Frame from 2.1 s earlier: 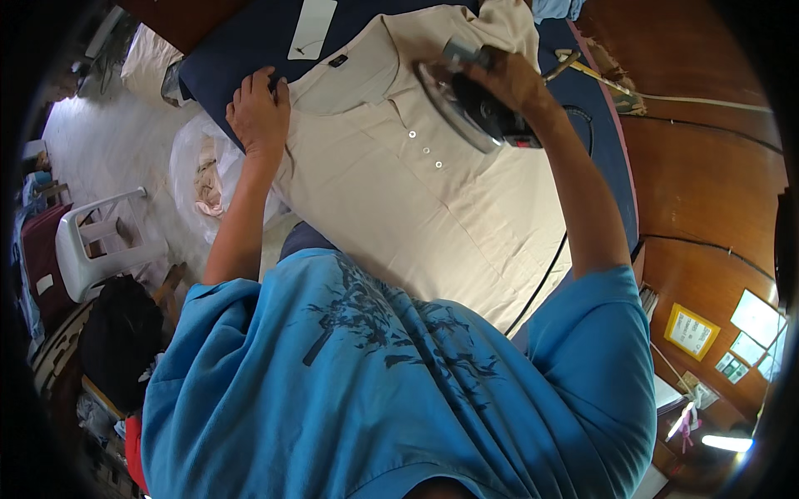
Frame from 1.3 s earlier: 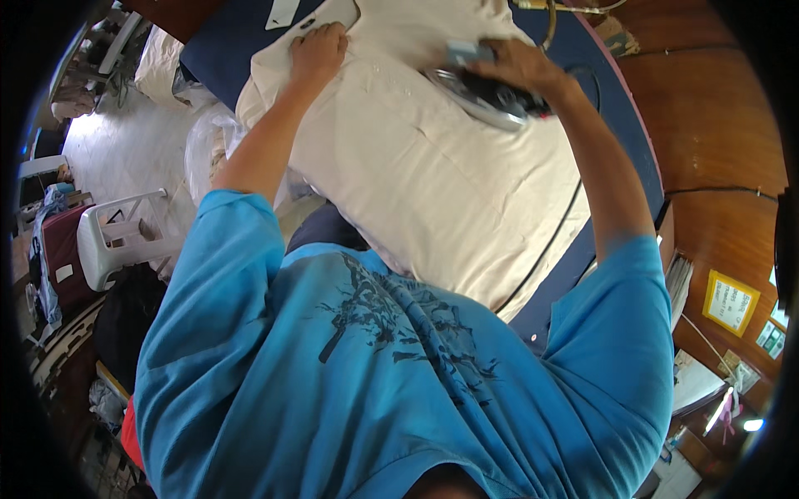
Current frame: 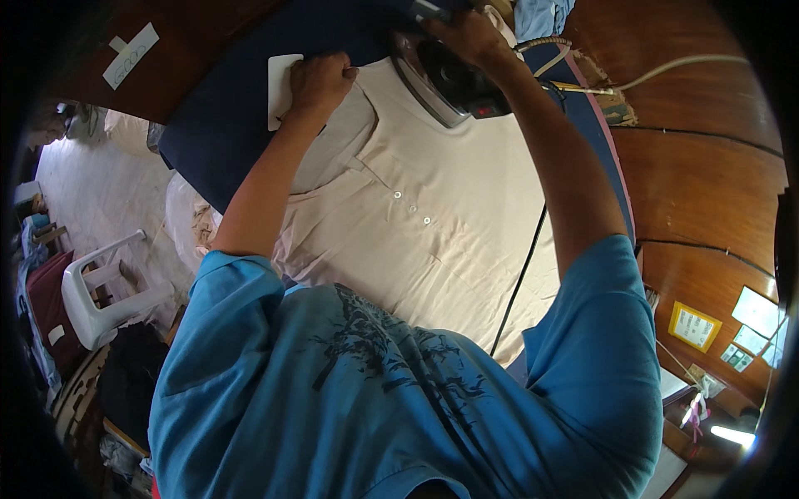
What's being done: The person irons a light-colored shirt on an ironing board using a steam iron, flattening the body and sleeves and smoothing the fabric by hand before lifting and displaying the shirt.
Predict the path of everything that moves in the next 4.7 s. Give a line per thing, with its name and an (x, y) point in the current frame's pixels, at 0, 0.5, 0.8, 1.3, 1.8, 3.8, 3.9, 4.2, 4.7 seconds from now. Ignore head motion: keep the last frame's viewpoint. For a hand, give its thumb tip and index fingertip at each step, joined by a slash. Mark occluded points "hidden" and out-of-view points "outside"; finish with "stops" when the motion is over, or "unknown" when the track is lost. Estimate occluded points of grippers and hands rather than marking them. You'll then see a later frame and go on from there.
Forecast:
black and silver steam iron: (446, 77) (481, 188) (552, 187) (545, 159) (516, 213) (365, 148) (366, 147) (341, 155) (345, 166)
left hand: (353, 70)/(341, 71) (411, 73)/(425, 51) (404, 71)/(419, 50) (393, 69)/(411, 48) (414, 74)/(427, 46) (258, 157)/(250, 169) (258, 157)/(250, 169) (257, 157)/(250, 169) (260, 184)/(252, 174)
right hand: (420, 35)/(432, 20) (481, 185)/(496, 165) (565, 150)/(573, 157) (555, 122)/(564, 130) (520, 192)/(532, 182) (342, 138)/(352, 95) (341, 137)/(351, 95) (305, 147)/(324, 100) (318, 162)/(325, 120)

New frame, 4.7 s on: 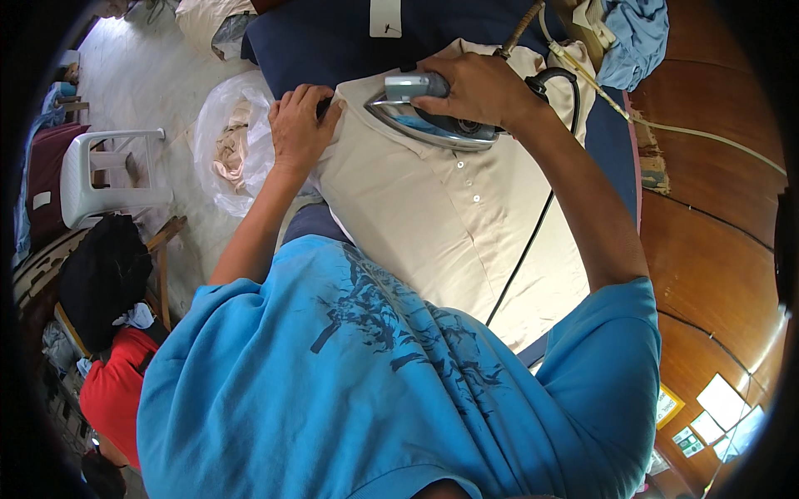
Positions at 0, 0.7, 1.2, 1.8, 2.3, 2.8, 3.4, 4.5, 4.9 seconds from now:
black and silver steam iron: (432, 115) (518, 142) (497, 132) (475, 154) (435, 159) (381, 154) (358, 160) (372, 128) (427, 181)
cream buttoned shirt: (459, 206) (466, 208) (460, 204) (456, 205) (458, 213) (461, 220) (456, 224) (451, 207) (453, 206)
left hand: (333, 103)/(328, 91) (399, 143)/(402, 126) (403, 116)/(394, 114) (383, 119)/(379, 110) (347, 91)/(345, 79) (315, 137)/(304, 136) (297, 138)/(301, 142) (296, 125)/(293, 119) (335, 75)/(326, 47)
right hand: (412, 99)/(428, 69) (521, 108)/(536, 94) (496, 113)/(509, 94) (472, 142)/(487, 115) (421, 137)/(451, 115) (363, 113)/(401, 105) (331, 125)/(363, 103) (348, 81)/(377, 61) (425, 142)/(456, 131)

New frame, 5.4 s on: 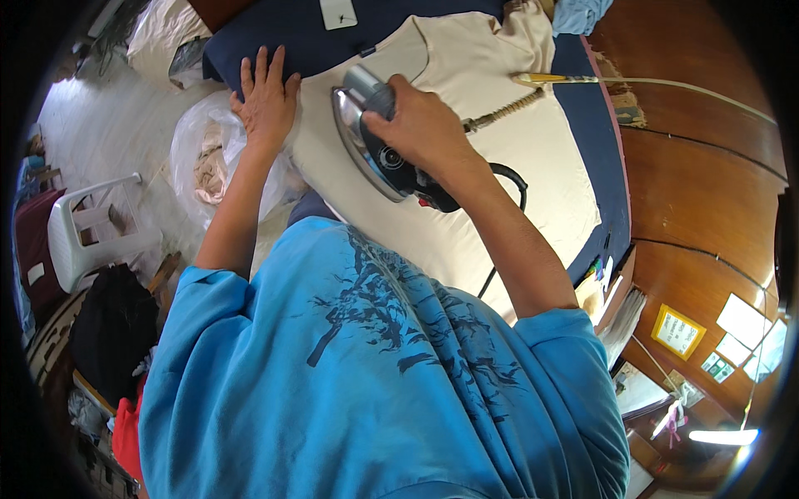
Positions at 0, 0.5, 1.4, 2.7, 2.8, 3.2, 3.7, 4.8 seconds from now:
black and silver steam iron: (385, 147) (490, 117) (479, 106) (559, 259) (552, 256) (584, 208) (578, 204) (567, 182)
cream buttoned shirt: (443, 218) (443, 218) (443, 218) (443, 218) (443, 218) (443, 218) (485, 182) (463, 186)
left hand: (295, 77)/(279, 50) (360, 96)/(358, 63) (348, 90)/(351, 58) (387, 95)/(411, 70) (398, 96)/(421, 69) (531, 101)/(544, 94) (548, 113)/(541, 104) (538, 118)/(550, 109)
right hand: (368, 127)/(391, 104) (480, 81)/(504, 79) (463, 87)/(468, 70) (564, 255)/(567, 246) (557, 253)/(561, 242) (598, 186)/(600, 189) (585, 189)/(595, 184) (587, 157)/(590, 161)

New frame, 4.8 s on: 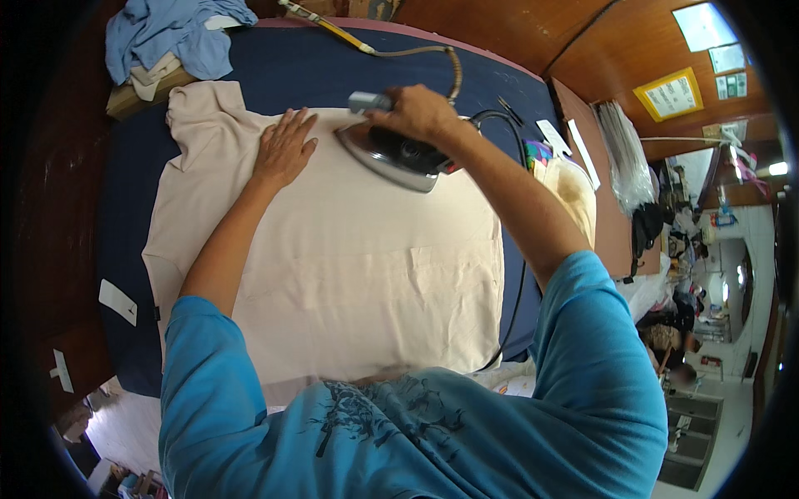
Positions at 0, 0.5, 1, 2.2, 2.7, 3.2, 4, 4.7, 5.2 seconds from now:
black and silver steam iron: (393, 152) (494, 151) (433, 127) (462, 227) (484, 226) (507, 151) (569, 210) (575, 223) (590, 229)
cream buttoned shirt: (343, 249) (343, 249) (343, 249) (343, 249) (343, 249) (343, 249) (343, 249) (343, 249) (327, 268)
left hand: (312, 137)/(312, 114) (304, 139)/(302, 109) (299, 138)/(298, 108) (300, 196)/(282, 170) (302, 198)/(284, 171) (311, 199)/(292, 173) (329, 206)/(323, 178) (168, 223)/(156, 199) (155, 186)/(146, 178)
right hand: (372, 114)/(392, 101) (484, 116)/(498, 112) (410, 96)/(429, 88) (440, 213)/(446, 185) (470, 221)/(474, 195) (492, 112)/(502, 106) (573, 188)/(582, 167) (589, 209)/(600, 182) (488, 159)/(505, 145)

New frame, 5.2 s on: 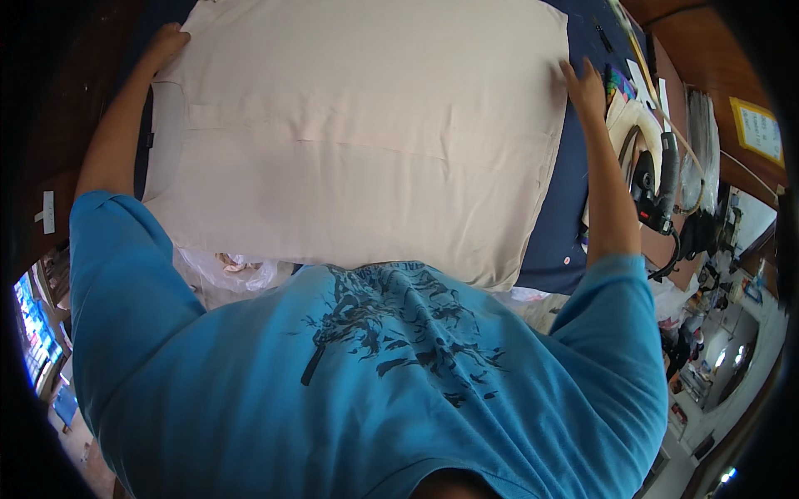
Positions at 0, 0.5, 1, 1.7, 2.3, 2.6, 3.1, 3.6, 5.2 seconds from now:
black and silver steam iron: (652, 185) (649, 184) (646, 184) (634, 163) stops
cream buttoned shirt: (356, 131) (373, 59) (357, 37) (357, 37) (365, 43) (342, 32) (472, 69) stops
scorched cream cloth pad: (628, 150) (628, 150) (628, 150) (628, 150) (628, 150) (628, 150) (593, 170) (596, 173) (601, 184)
left hand: (187, 31)/(179, 26) outside (339, 144)/(336, 111) (250, 178)/(220, 168) (164, 157)/(154, 154) (158, 108)/(149, 106) (570, 208)/(561, 197) (563, 170)/(554, 173) (564, 204)/(555, 204)
right hand: (562, 62)/(584, 58) outside (654, 159)/(673, 159) (515, 184)/(520, 150) (534, 131)/(542, 119) (516, 93)/(531, 76) (618, 231)/(613, 230) (619, 208)/(616, 201) (632, 160)/(632, 159)

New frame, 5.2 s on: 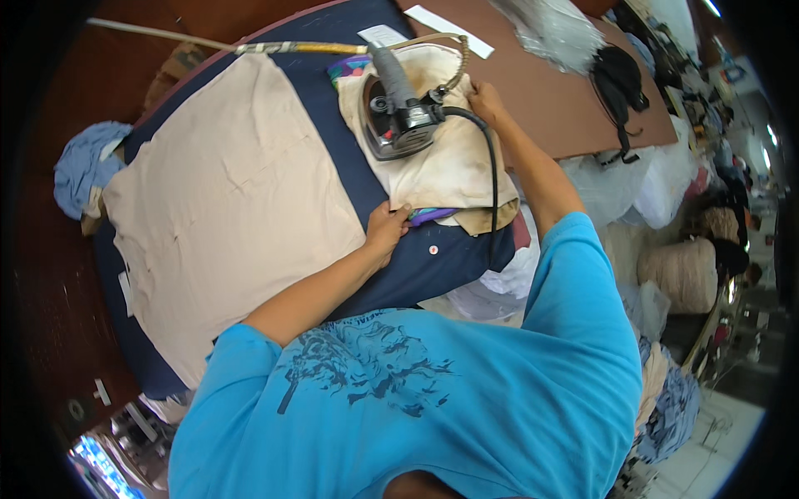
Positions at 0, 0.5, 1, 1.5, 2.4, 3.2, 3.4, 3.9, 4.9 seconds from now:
black and silver steam iron: (397, 115) (397, 115) (422, 92) (240, 242) (161, 312) (210, 306) (220, 324) (179, 266) (190, 257)
cream buttoned shirt: (225, 206) (225, 206) (225, 206) (207, 240) (198, 277) (190, 288) (188, 276) (192, 287) (192, 287)
scorched cream cloth pad: (431, 150) (431, 141) (327, 131) stops
left hand: (406, 202)/(406, 207) (425, 201)/(433, 214) (241, 287)/(241, 276) (142, 295)/(142, 297) (166, 338)/(166, 340) (220, 341)/(214, 332) (221, 344)/(220, 338) (164, 337)/(160, 341) (176, 297)/(169, 289)
right hand: (464, 94)/(468, 92) (487, 20)/(483, 11) (411, 56)/(414, 47) (237, 207)/(229, 173) (137, 334)/(137, 312) (198, 305)/(202, 276) (210, 325)/(209, 295) (157, 254)/(168, 227) (169, 261)/(175, 234)

